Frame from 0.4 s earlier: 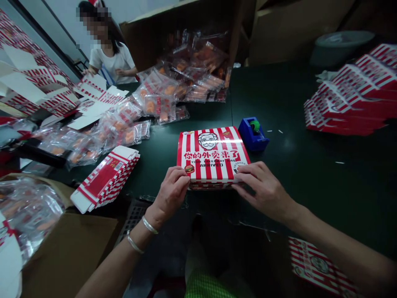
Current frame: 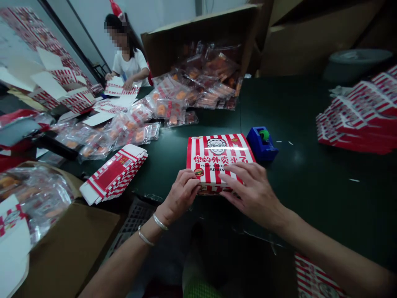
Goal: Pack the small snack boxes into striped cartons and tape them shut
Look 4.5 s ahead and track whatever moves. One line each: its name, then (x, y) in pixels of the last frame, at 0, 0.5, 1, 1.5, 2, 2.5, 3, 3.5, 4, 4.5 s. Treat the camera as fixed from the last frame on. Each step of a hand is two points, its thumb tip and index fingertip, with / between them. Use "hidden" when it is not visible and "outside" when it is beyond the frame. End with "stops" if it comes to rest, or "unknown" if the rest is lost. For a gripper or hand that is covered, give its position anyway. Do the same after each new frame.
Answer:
red and white striped carton: (220, 163) (220, 164) (219, 160) (218, 150) (218, 154) (218, 153) (218, 151) stops
blue tape dispenser: (262, 145) (262, 145) (262, 145) (262, 145) (264, 141) (267, 135) (269, 142) stops
piece of clear tape: hidden hidden hidden hidden hidden hidden hidden (265, 149) (272, 171) (226, 172)
left hand: (199, 184)/(202, 185) (197, 185)/(195, 173) (206, 188)/(210, 177) (221, 176)/(227, 175) (216, 176)/(225, 174) (217, 176)/(226, 173) (221, 172)/(230, 172) (221, 172)/(230, 171) (223, 175)/(230, 172) (221, 174)/(221, 176)
right hand: (223, 185)/(221, 176) (219, 186)/(204, 182) (242, 183)/(230, 177) (257, 171)/(245, 164) (271, 138)/(273, 147) (276, 138)/(279, 146) (260, 151)/(260, 155) (258, 150)/(258, 155) (264, 167)/(268, 175) (229, 169)/(233, 183)

